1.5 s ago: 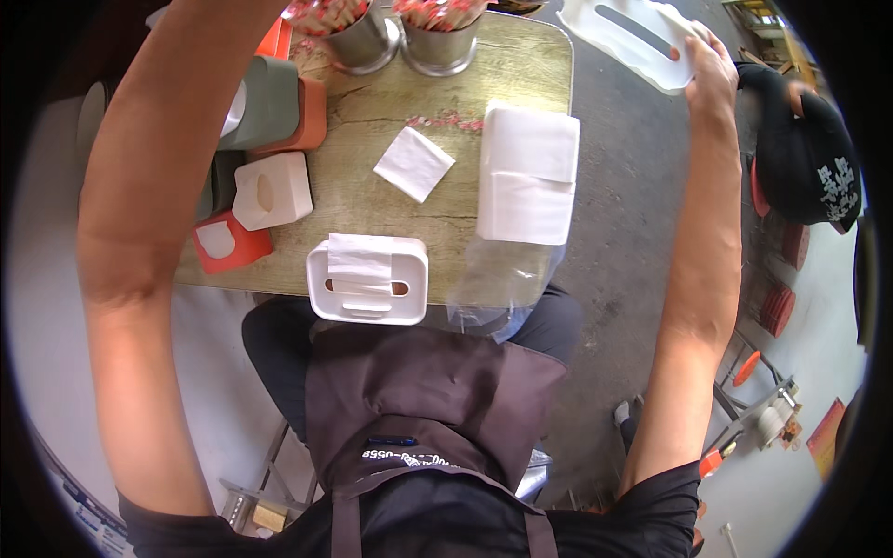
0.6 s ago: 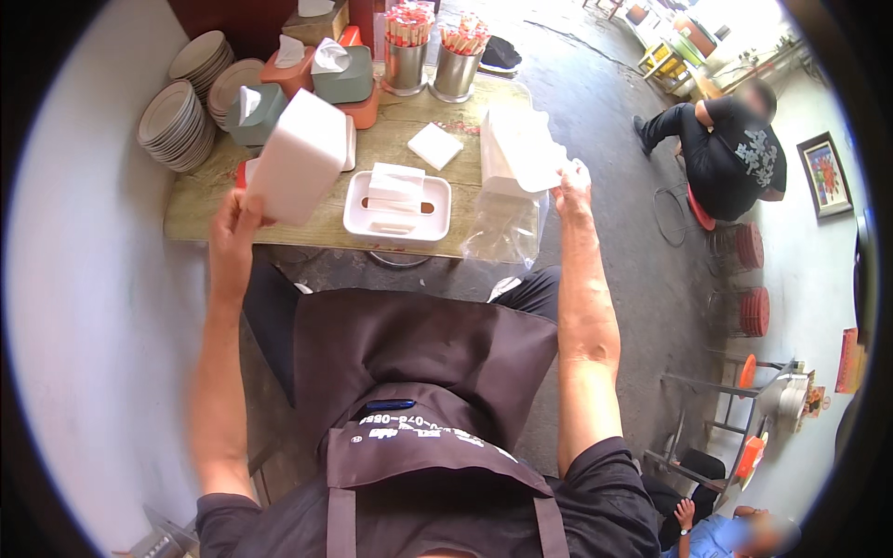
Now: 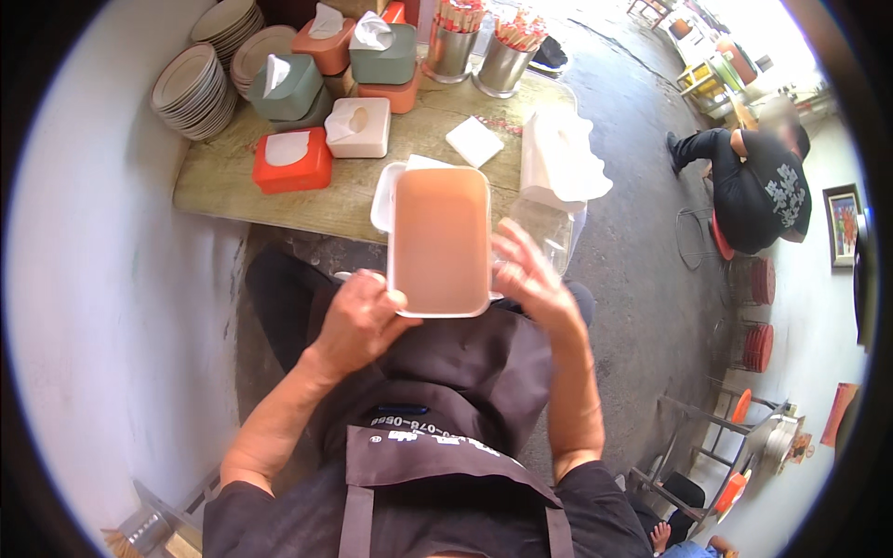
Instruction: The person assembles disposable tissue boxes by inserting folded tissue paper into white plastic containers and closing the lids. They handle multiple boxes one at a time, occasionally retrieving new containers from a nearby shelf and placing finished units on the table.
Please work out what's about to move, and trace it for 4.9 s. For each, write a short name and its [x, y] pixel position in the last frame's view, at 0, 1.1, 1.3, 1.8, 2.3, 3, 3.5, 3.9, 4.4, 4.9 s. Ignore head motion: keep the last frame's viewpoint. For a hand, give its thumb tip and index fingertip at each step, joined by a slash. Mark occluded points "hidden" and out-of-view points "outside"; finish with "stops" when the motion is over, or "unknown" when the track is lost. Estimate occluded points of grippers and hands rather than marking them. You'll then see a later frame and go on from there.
pink plastic tissue box base: [441, 241] [528, 261] [526, 264] [470, 266] [436, 247] [440, 225] [439, 212] [439, 204] stops
white tissue box with slotted insert: [386, 197] [448, 177] [439, 159] [443, 128] [458, 108] stops
left hand: [415, 320]/[397, 304] [406, 202]/[398, 185] [401, 174]/[389, 152] [409, 179]/[401, 137] [404, 210]/[395, 196] [408, 236]/[407, 222] [404, 212]/[400, 201] [382, 206]/[379, 193] [264, 286]/[251, 276] [259, 320]/[257, 333]
right hand: [513, 257]/[510, 218] [555, 299]/[553, 265] [558, 304]/[553, 266] [506, 293]/[497, 263] [476, 255]/[463, 244] [477, 245]/[470, 236] [465, 237]/[467, 228] [474, 232]/[480, 219] [586, 189]/[597, 192] [590, 185]/[585, 188]

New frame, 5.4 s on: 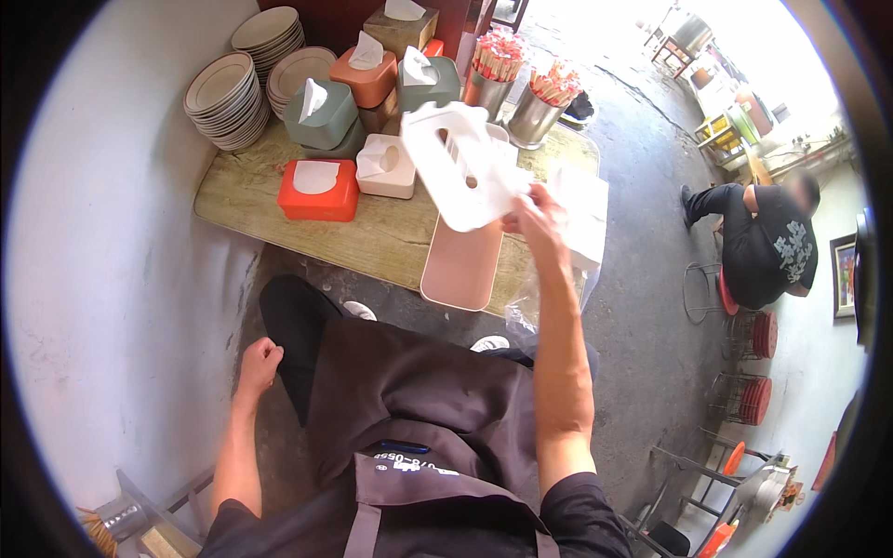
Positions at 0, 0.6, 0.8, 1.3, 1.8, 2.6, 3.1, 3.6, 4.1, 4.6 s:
white slotted tissue box lid: [462, 162] [450, 158] [478, 150] [494, 155] stops
clear plastic bag of tissues: [576, 234] [576, 234] [576, 234] [576, 234] [576, 234] [588, 283] [574, 266] [569, 266] [564, 262] [565, 254]
left hand: [279, 349]/[273, 361] [278, 340]/[274, 356] [278, 336]/[273, 353] [290, 321]/[285, 335] [520, 331]/[539, 307] [524, 333]/[525, 332] [551, 331]/[560, 304] [539, 285]/[531, 280] [533, 273]/[527, 260] [566, 290]/[561, 283]
right hand: [521, 197]/[516, 198] [484, 191]/[485, 189] [515, 182]/[515, 183] [580, 239]/[586, 232] [561, 333]/[571, 330] [589, 353]/[602, 338] [585, 308]/[587, 310] [603, 303]/[603, 308] [600, 307]/[607, 306] [588, 291]/[586, 290]

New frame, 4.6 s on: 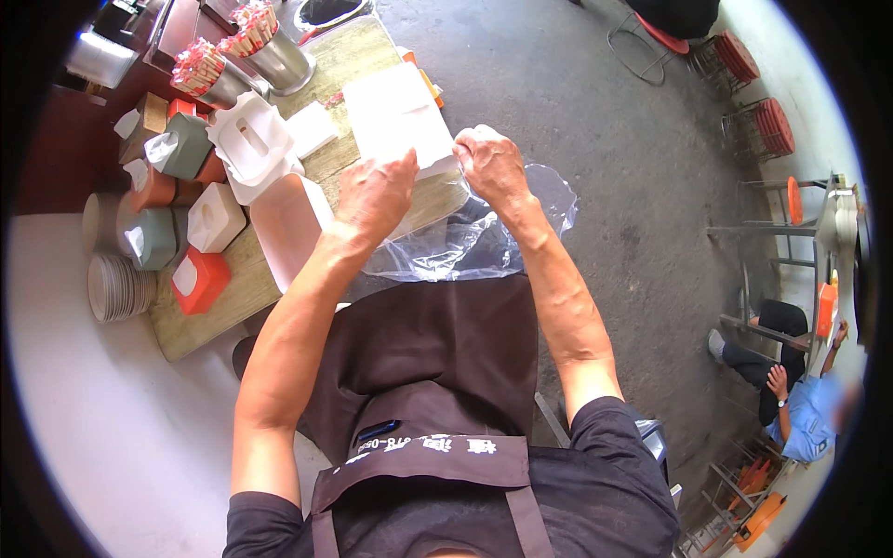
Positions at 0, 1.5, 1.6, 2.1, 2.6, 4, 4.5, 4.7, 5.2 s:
stack of folded white tissues: [416, 148] [423, 150] [422, 150] [423, 149] [428, 147] [434, 155] [435, 154] [429, 154] [431, 146]
left hand: [416, 171]/[407, 168] [399, 150]/[388, 152] [398, 151]/[387, 153] [398, 150]/[388, 150] [421, 170]/[401, 141] [407, 162]/[398, 125] [411, 167]/[402, 129] [404, 167]/[401, 137] [405, 168]/[398, 148]
right hand: [460, 145]/[460, 145] [423, 168]/[456, 154] [423, 166]/[455, 153] [419, 170]/[456, 152] [422, 166]/[457, 151] [432, 181]/[460, 157] stops

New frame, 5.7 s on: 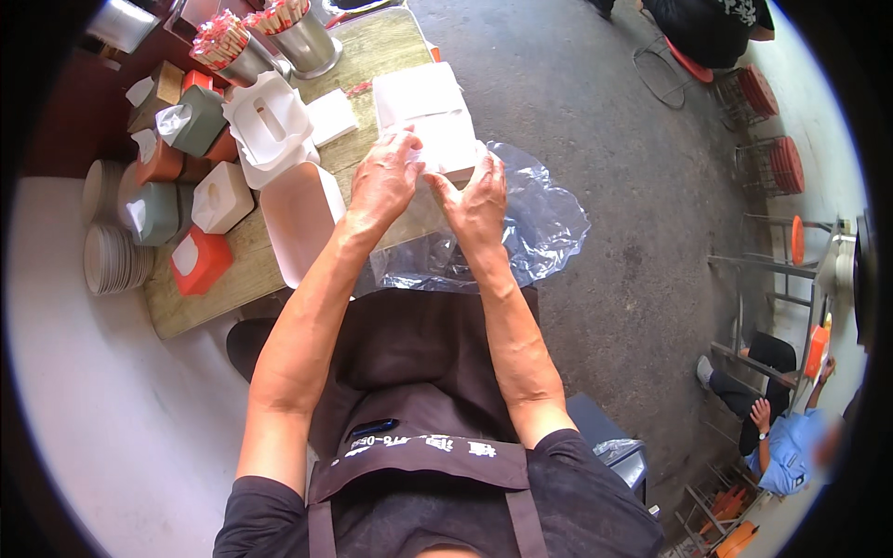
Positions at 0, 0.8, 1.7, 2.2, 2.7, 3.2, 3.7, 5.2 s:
clear plastic bag of tissues: [424, 123] [423, 124] [423, 121] [425, 117] [423, 117] [430, 121] [433, 129] [384, 160]
stack of folded white tissues: [448, 148] [448, 150] [453, 166] [456, 168] [454, 181] [507, 184] [554, 186] [278, 226]
left hand: [417, 163]/[414, 148] [428, 167]/[416, 140] [415, 160]/[421, 129] [418, 161]/[422, 133] [414, 153]/[416, 127] [424, 167]/[421, 126] [424, 165]/[421, 124] [260, 238]/[253, 220]
right hand: [433, 178]/[479, 148] [444, 174]/[479, 154] [442, 184]/[477, 168] [447, 188]/[478, 168] [455, 213]/[482, 186] [502, 207]/[528, 191] [571, 211]/[580, 198] [317, 220]/[333, 197]

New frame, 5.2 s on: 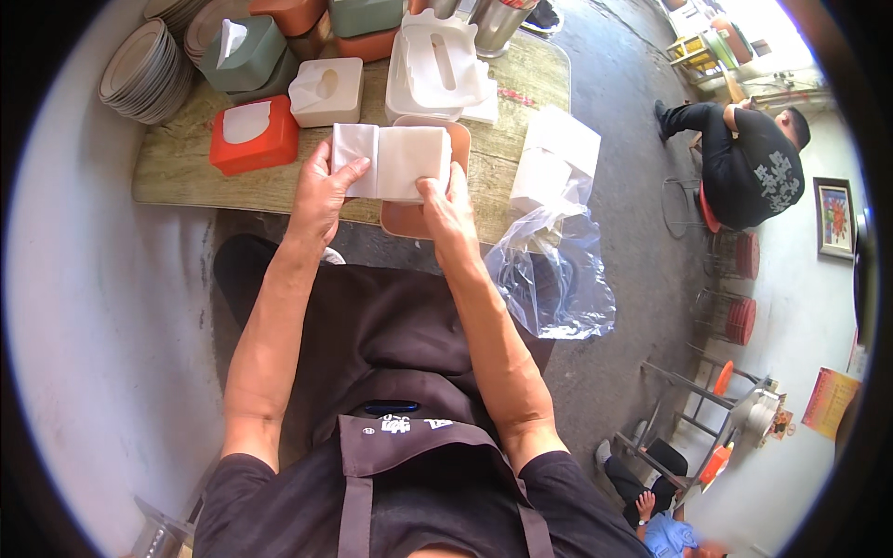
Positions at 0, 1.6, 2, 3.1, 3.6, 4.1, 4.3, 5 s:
white slotted tissue box lid: [441, 61] [445, 63] [498, 80] [387, 156] [387, 161] [386, 165] [387, 166] [417, 172]
stack of folded white tissues: [402, 162] [423, 173] [422, 173] [439, 172] stops
left hand: [368, 159]/[358, 135] [382, 167]/[385, 161] [377, 164]/[384, 161] [383, 168]/[392, 163] [342, 152]/[382, 150] [320, 153]/[373, 152] [328, 153]/[373, 154] [383, 159]/[404, 158]
right hand: [426, 179]/[440, 167] [474, 110]/[462, 96] [509, 151]/[510, 138] [400, 213]/[394, 189] [394, 217]/[395, 193] [389, 219]/[391, 196] [387, 220]/[389, 199] [451, 205]/[464, 191]

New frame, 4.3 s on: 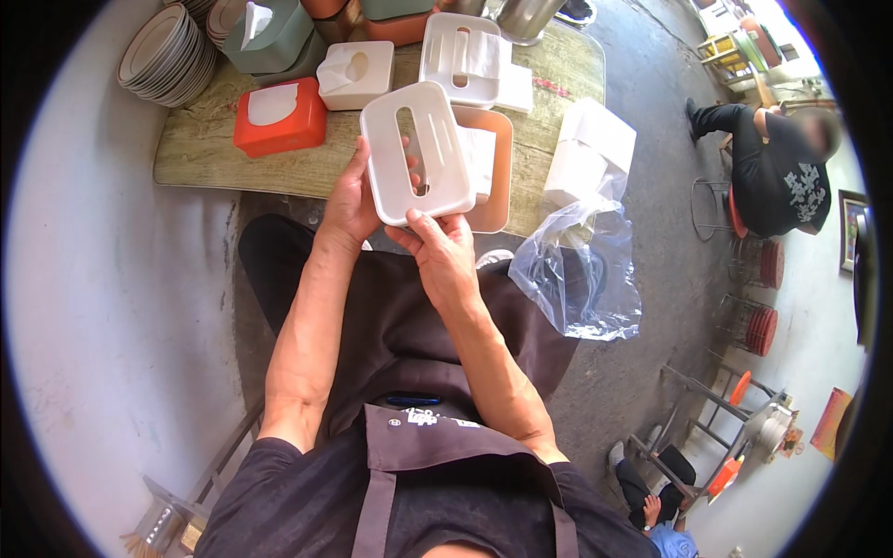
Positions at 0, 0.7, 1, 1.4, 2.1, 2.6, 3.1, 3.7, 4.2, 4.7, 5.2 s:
white slotted tissue box lid: [417, 152] [449, 159] [454, 156] [507, 155] [533, 151] [481, 155] [436, 152] [455, 154] [467, 159] [476, 159] [475, 164]
stack of folded white tissues: [479, 162] [479, 162] [479, 162] [479, 162] [453, 160] [417, 157] [454, 153] [456, 155] [475, 161] stops
left hand: [356, 137]/[403, 139] [415, 144]/[435, 144] [400, 133]/[429, 136] [411, 145]/[417, 151] [409, 143]/[427, 130] [397, 136]/[406, 125] [395, 139]/[403, 130] [411, 133]/[420, 126] [419, 138]/[425, 146] [444, 146]/[431, 158] [444, 150]/[433, 159]
right hand: [416, 207]/[419, 185] [484, 194]/[497, 181] [498, 188]/[500, 176] [536, 191]/[528, 186] [559, 193]/[549, 191] [518, 191]/[512, 184] [477, 181]/[478, 175] [490, 183]/[491, 175] [500, 189]/[502, 183] [510, 186]/[512, 182] [510, 189]/[515, 187]

